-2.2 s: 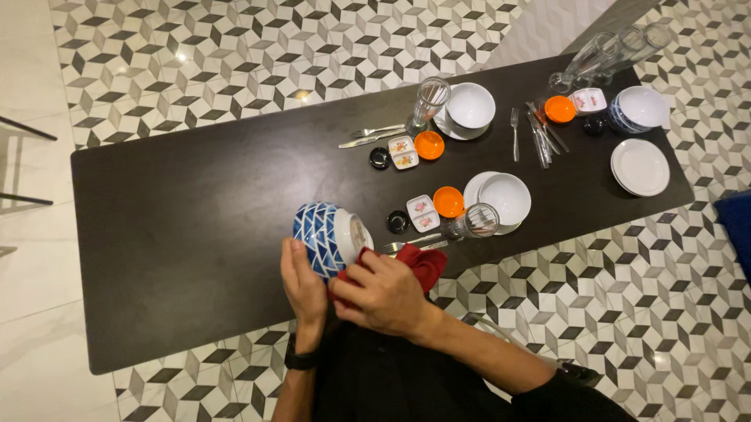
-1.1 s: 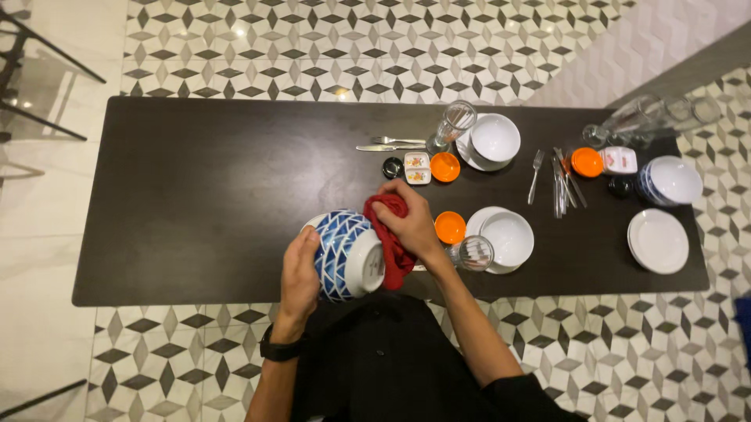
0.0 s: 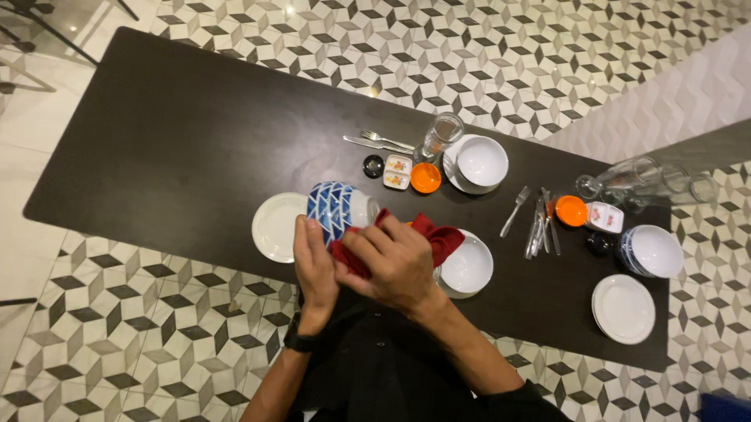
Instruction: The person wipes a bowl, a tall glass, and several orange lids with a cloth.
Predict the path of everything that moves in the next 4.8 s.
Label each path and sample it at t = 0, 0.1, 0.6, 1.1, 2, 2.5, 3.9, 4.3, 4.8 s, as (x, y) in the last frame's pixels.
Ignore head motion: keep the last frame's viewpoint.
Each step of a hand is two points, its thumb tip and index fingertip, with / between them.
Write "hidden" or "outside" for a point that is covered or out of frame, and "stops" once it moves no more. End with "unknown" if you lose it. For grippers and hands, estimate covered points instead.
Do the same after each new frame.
blue and white patterned bowl: (338, 211) (344, 210) (399, 242) (384, 212) (393, 207) (393, 214) (397, 237) (382, 231) (374, 228)
red cloth: (399, 244) (408, 238) (445, 233) (432, 261) (432, 279) (434, 270) (443, 267) (421, 299) (419, 287)
left hand: (310, 224)/(323, 235) (325, 228)/(337, 241) (368, 226)/(373, 245) (340, 195)/(362, 187) (356, 197)/(367, 213) (367, 202)/(371, 219) (374, 223)/(377, 237) (348, 215)/(353, 235) (341, 226)/(351, 241)
right hand: (339, 260)/(347, 236) (347, 252)/(355, 226) (435, 206)/(447, 190) (417, 259)/(435, 243) (436, 240)/(436, 225) (433, 229)/(437, 218) (443, 234)/(454, 222) (416, 278)/(430, 261) (368, 310)/(375, 277)

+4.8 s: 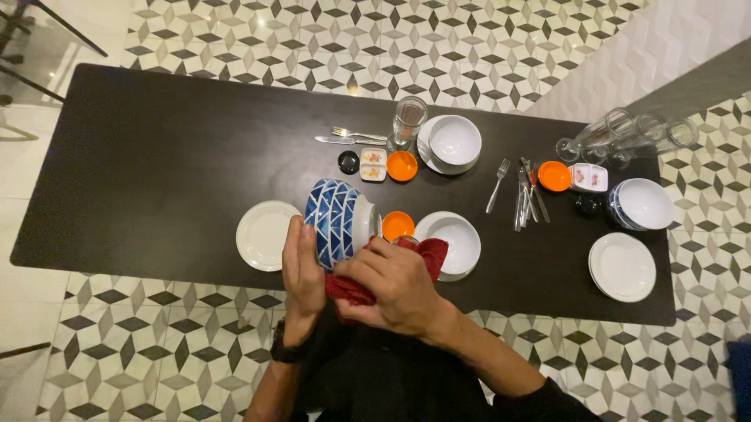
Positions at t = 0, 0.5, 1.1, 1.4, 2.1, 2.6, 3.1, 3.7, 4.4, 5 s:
blue and white patterned bowl: (338, 222) (324, 215) (297, 264) (262, 248) (254, 209) (253, 203) (242, 258) (255, 267) (287, 216) (359, 224)
red cloth: (387, 272) (355, 251) (347, 222) (332, 237) (283, 273) (272, 269) (271, 265) (308, 289) (296, 284) (363, 283)
left hand: (303, 225)/(318, 238) (294, 237)/(314, 245) (265, 258)/(282, 255) (193, 228)/(231, 210) (184, 190)/(229, 181) (216, 208)/(231, 209) (239, 231)/(239, 244) (228, 206)/(260, 215) (239, 196)/(267, 192) (333, 218)/(337, 238)
right hand: (340, 303)/(341, 269) (321, 262)/(325, 236) (326, 200)/(330, 182) (326, 207)/(334, 193) (251, 282)/(270, 285) (204, 275)/(215, 258) (238, 230)/(251, 211) (304, 253)/(309, 237) (293, 275)/(315, 270) (329, 273)/(344, 252)

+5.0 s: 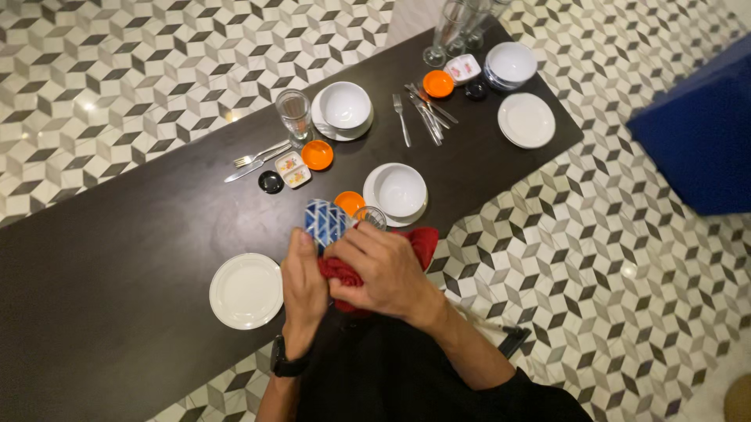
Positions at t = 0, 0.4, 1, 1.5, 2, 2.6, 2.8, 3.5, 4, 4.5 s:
blue and white patterned bowl: (327, 226) (350, 273) (343, 281) (294, 247) (320, 210) (352, 243) (349, 250) (300, 213) (317, 187) (358, 218)
red cloth: (366, 270) (376, 244) (371, 229) (365, 246) (385, 227) (377, 196) (383, 194) (368, 213) (371, 207) (401, 174)
left hand: (302, 236)/(317, 250) (326, 234)/(331, 251) (306, 269)/(315, 277) (246, 282)/(253, 251) (302, 224)/(318, 229) (346, 234)/(342, 248) (319, 249)/(323, 249) (252, 244)/(262, 231) (306, 205)/(318, 210) (287, 222)/(319, 219)
right hand: (332, 282)/(334, 255) (350, 244)/(343, 217) (339, 220)/(330, 207) (353, 226)/(350, 209) (355, 261)/(344, 240) (344, 187)/(330, 175) (348, 182)/(337, 175) (364, 201)/(369, 178) (348, 222)/(342, 199) (365, 132)/(341, 137)

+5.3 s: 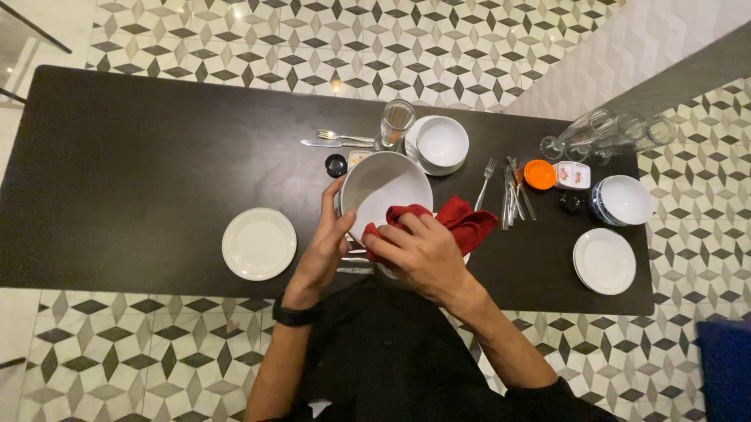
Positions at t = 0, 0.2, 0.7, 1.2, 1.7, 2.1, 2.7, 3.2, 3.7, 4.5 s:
blue and white patterned bowl: (385, 193) (379, 203) (382, 216) (389, 216) (375, 217) (343, 217) (283, 199) (252, 193) (265, 204) (238, 199)
red cloth: (444, 226) (429, 236) (405, 215) (398, 278) (454, 224) (422, 214) (310, 279) (297, 211) (279, 214) (295, 225)
left hand: (349, 211)/(349, 178) (348, 208)/(346, 179) (385, 232)/(370, 194) (375, 228)/(374, 194) (377, 227)/(368, 188) (344, 224)/(336, 188) (272, 229)/(271, 179) (237, 225)/(245, 171) (262, 221)/(268, 183) (200, 203)/(221, 158)
right hand: (378, 257)/(365, 234) (384, 282)/(360, 246) (382, 214)/(417, 186) (379, 272)/(378, 250) (396, 238)/(395, 225) (369, 228)/(377, 215) (284, 236)/(276, 218) (328, 179)/(319, 166) (241, 231)/(236, 192) (310, 209)/(322, 194)

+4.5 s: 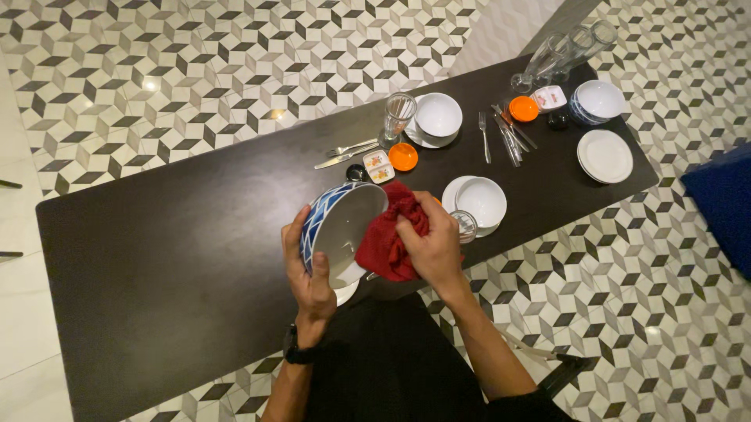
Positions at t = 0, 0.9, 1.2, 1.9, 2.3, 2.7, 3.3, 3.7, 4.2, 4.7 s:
blue and white patterned bowl: (344, 234) (333, 219) (350, 220) (348, 235) (350, 233) (349, 230) (353, 217) (365, 241) (379, 242) (382, 251)
red cloth: (393, 237) (361, 234) (355, 278) (430, 218) (430, 248) (382, 292) (362, 264) (386, 292) (518, 249) (455, 262)
left hand: (320, 251)/(306, 207) (329, 254)/(302, 207) (323, 249)/(318, 206) (350, 234)/(336, 198) (367, 246)/(344, 202) (355, 256)/(332, 206) (353, 250)/(327, 215) (354, 268)/(361, 217) (364, 242)/(352, 200) (327, 224)/(350, 209)
right hand: (401, 216)/(403, 199) (366, 209)/(380, 187) (345, 261)/(331, 238) (379, 237)/(369, 227) (356, 268)/(359, 250) (366, 238)/(358, 244) (373, 221)/(362, 205) (377, 280)/(358, 268) (432, 252)/(427, 230) (458, 274)/(461, 247)

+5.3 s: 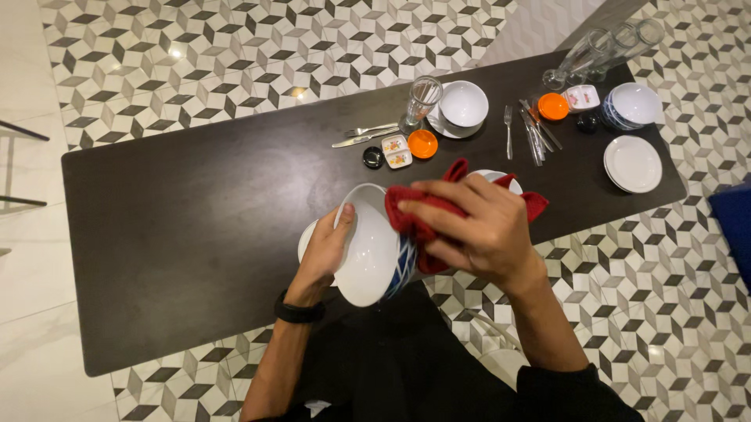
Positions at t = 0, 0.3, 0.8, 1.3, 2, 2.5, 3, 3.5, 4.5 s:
blue and white patterned bowl: (373, 246) (372, 254) (367, 232) (347, 203) (363, 264) (350, 224) (327, 230) (327, 252) (324, 255)
red cloth: (432, 217) (413, 220) (402, 267) (401, 284) (407, 239) (390, 282) (422, 260) (410, 268) (403, 263)
left hand: (348, 204)/(371, 209) (345, 209)/(368, 207) (330, 195)/(350, 188) (297, 183)/(314, 185) (336, 212)/(356, 210) (315, 206)/(311, 202) (302, 235)/(295, 230) (307, 258)/(300, 252) (305, 259)/(301, 255)
right hand: (428, 235)/(411, 203) (419, 207)/(391, 183) (398, 207)/(379, 196) (415, 262)/(406, 235) (408, 213)/(392, 195) (391, 238)/(377, 231) (430, 236)/(418, 224) (415, 241)/(412, 242) (409, 239)/(401, 233)

